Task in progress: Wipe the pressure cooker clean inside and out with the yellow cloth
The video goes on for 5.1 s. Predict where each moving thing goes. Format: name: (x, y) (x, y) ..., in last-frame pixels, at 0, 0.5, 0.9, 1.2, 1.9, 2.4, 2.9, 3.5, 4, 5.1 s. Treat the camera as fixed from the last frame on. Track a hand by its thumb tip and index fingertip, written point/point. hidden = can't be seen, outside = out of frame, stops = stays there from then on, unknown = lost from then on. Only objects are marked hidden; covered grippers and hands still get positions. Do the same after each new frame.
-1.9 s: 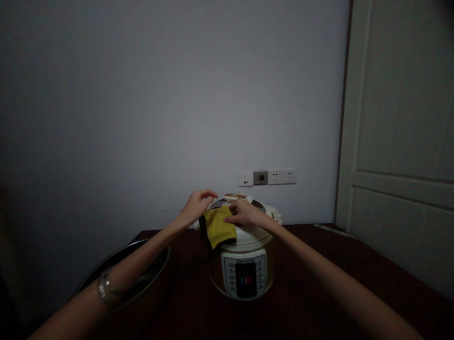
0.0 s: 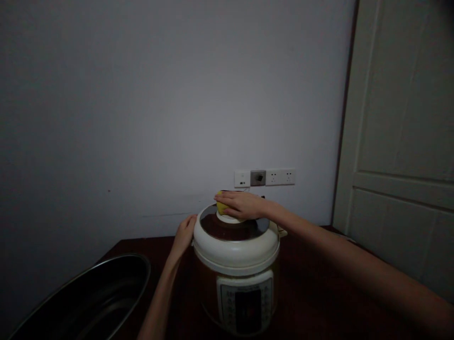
yellow and black cloth: (224, 204) (223, 204) (229, 206) (227, 201) (223, 204) (229, 208) (223, 202) (234, 205) (275, 206) (253, 201)
right hand: (223, 213)/(214, 201) (221, 205)/(217, 200) (215, 202)/(214, 207) (227, 206)/(218, 199) (221, 208)/(217, 200) (213, 207)/(216, 205) (219, 208)/(225, 200) (233, 211)/(230, 198) (269, 200)/(265, 200) (239, 193)/(241, 200)

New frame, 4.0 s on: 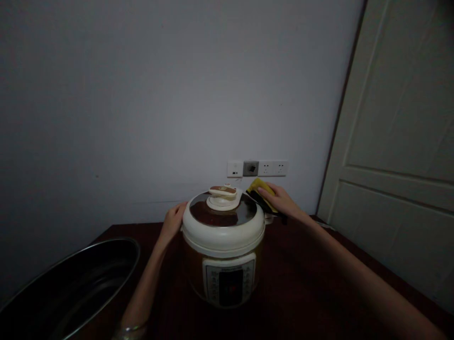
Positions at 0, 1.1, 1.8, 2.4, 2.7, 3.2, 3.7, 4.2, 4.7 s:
yellow and black cloth: (263, 195) (243, 191) (250, 210) (225, 209) (223, 204) (221, 205) (237, 208) (237, 205) (223, 200)
left hand: (187, 204)/(193, 204) (187, 204)/(192, 203) (198, 197)/(200, 186) (212, 200)/(212, 205) (207, 198)/(203, 206) (209, 198)/(202, 203) (224, 204)/(219, 214) (220, 204)/(218, 214) (204, 194)/(205, 196)
right hand: (258, 189)/(255, 190) (229, 182)/(231, 189) (236, 207)/(237, 201) (229, 207)/(233, 212) (228, 203)/(233, 207) (231, 199)/(239, 208) (239, 195)/(241, 199) (235, 191)/(237, 191) (233, 194)/(240, 194)

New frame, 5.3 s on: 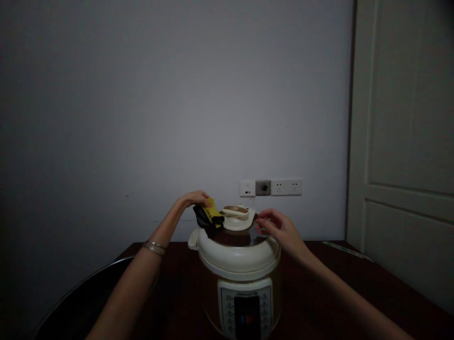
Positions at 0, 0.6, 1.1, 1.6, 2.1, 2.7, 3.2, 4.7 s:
yellow and black cloth: (209, 215) (216, 214) (217, 216) (208, 217) (240, 177) (257, 182) (242, 198) (241, 201)
left hand: (212, 208)/(212, 208) (224, 210)/(228, 209) (224, 212)/(230, 210) (217, 210)/(224, 205) (235, 165)/(229, 152) (215, 190)/(210, 183) (209, 216)/(209, 215) (208, 219)/(207, 215)
right hand: (258, 219)/(260, 219) (267, 225)/(267, 224) (269, 227)/(269, 226) (275, 228)/(274, 226) (244, 187)/(245, 179) (257, 182)/(258, 179) (245, 204)/(234, 200) (246, 207)/(237, 202)

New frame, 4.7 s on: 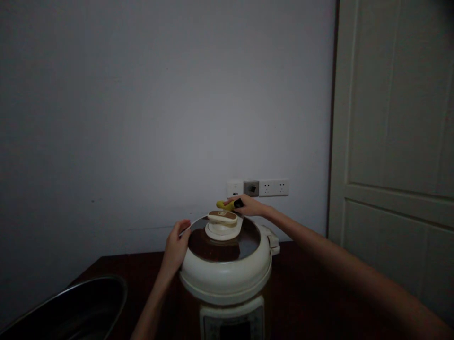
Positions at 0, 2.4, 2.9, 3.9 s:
yellow and black cloth: (228, 205) (257, 216) (309, 268) outside
left hand: (190, 228)/(190, 223) (188, 229)/(190, 224) (188, 224)/(190, 219) (180, 233)/(181, 247)
right hand: (234, 211)/(224, 206) (261, 225)/(251, 222) (325, 298)/(296, 266) (294, 258)/(286, 239)

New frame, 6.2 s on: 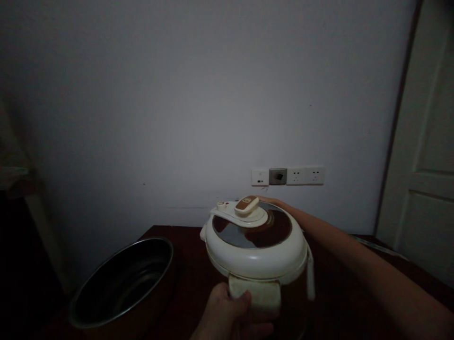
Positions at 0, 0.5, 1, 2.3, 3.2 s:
yellow and black cloth: outside outside outside outside (288, 210)
white and brown pressure cooker: (257, 269) (258, 272) (257, 271) (256, 281) (256, 281)
left hand: (253, 291)/(254, 283) (260, 296)/(259, 289) (265, 296)/(263, 289) (184, 223)/(188, 223) (203, 219)/(211, 217)

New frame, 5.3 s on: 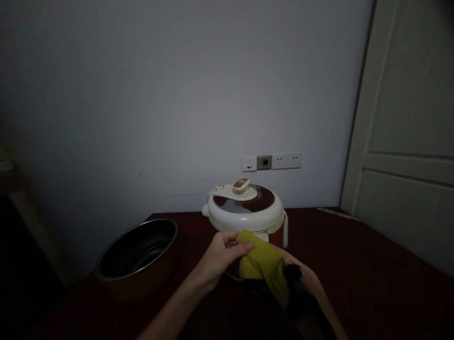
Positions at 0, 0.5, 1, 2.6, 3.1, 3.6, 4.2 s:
yellow and black cloth: (265, 269) (190, 180) (221, 184) (199, 213) (204, 220) (224, 236) (290, 273)
left hand: (254, 244)/(257, 242) (192, 173)/(192, 172) (224, 190)/(227, 190) (203, 224)/(206, 218) (208, 233)/(209, 221) (227, 267)/(230, 241) (255, 260)/(259, 245)
right hand: (275, 254)/(263, 247) (328, 261)/(318, 251) (314, 256)/(305, 246) unknown

